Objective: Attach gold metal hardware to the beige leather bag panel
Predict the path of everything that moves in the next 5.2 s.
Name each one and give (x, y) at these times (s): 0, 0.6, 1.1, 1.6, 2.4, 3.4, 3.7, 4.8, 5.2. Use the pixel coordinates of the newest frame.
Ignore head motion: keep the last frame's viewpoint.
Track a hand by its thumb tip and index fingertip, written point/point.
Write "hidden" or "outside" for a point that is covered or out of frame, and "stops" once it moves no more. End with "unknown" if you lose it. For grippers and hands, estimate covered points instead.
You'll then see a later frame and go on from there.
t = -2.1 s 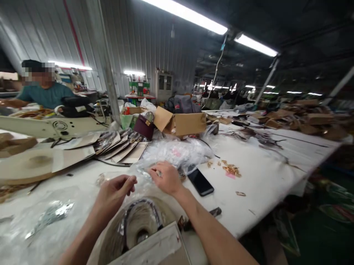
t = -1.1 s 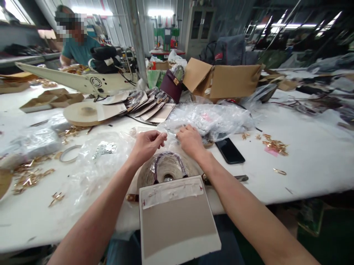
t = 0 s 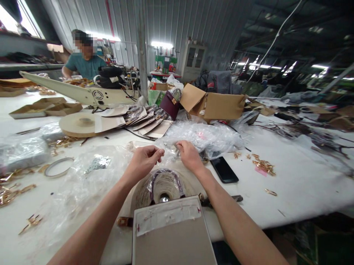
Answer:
beige leather bag panel with handle: (171, 236) (171, 236) (171, 236) (171, 236) (171, 236) (171, 236) (171, 236) (169, 228) (168, 231)
left hand: (166, 150)/(162, 159) (166, 151)/(162, 161) (166, 150)/(162, 161) (166, 151)/(162, 161) (166, 151)/(162, 160) (178, 139)/(170, 149) (155, 184)/(146, 191) (145, 207)/(148, 196) (145, 214)/(149, 203)
right hand: (178, 146)/(176, 146) (177, 148)/(173, 145) (174, 148)/(174, 145) (175, 147)/(174, 142) (175, 146)/(173, 144) (184, 143)/(176, 139) (201, 131)/(194, 129) (173, 205)/(171, 199) (174, 212)/(172, 203)

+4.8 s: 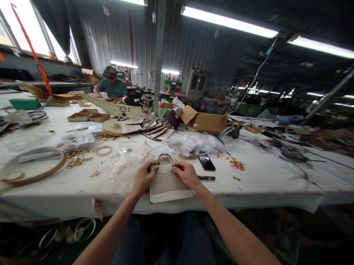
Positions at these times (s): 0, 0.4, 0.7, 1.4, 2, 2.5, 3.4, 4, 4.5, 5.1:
small silver metal plate: hidden hidden hidden hidden (171, 171) (160, 164) (158, 163) (156, 163) (155, 165) (156, 166)
right hand: (172, 167)/(171, 167) (172, 169)/(172, 169) (178, 163)/(179, 162) (173, 159)/(172, 160) (172, 168)/(170, 163) (164, 163)/(158, 165) (157, 167)/(155, 167) (158, 162)/(155, 159) (156, 164)/(154, 164) (165, 161)/(160, 162)

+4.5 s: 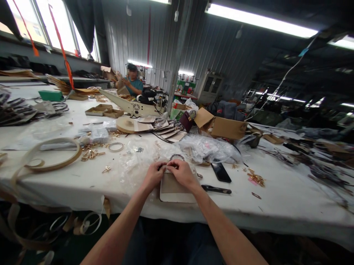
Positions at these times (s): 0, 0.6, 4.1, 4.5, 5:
beige leather bag panel with handle: (175, 186) (177, 185) hidden (194, 182) (186, 186)
right hand: (168, 167)/(166, 167) (178, 166)/(173, 166) unknown

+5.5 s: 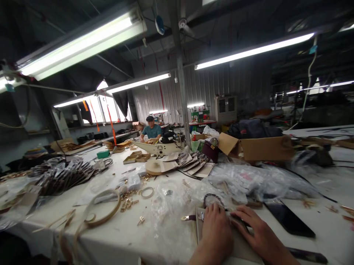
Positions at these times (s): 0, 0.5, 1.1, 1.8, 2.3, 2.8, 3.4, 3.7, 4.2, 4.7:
beige leather bag panel with handle: (235, 246) (236, 245) (238, 245) (239, 237) (234, 245) (233, 246) (233, 245) (233, 244) (235, 254) (232, 244)
left hand: (229, 225)/(226, 214) (232, 226)/(223, 208) (230, 220)/(223, 207) (227, 217)/(222, 205) (225, 214)/(224, 209) (223, 212)/(224, 210) stops
right hand: (235, 221)/(231, 214) (235, 222)/(232, 215) (235, 222)/(232, 215) (239, 217)/(233, 211) (236, 216)/(230, 210) (237, 221)/(233, 222) (237, 220)/(232, 222) (237, 220)/(231, 222) (238, 220)/(230, 221) (235, 218)/(234, 223)

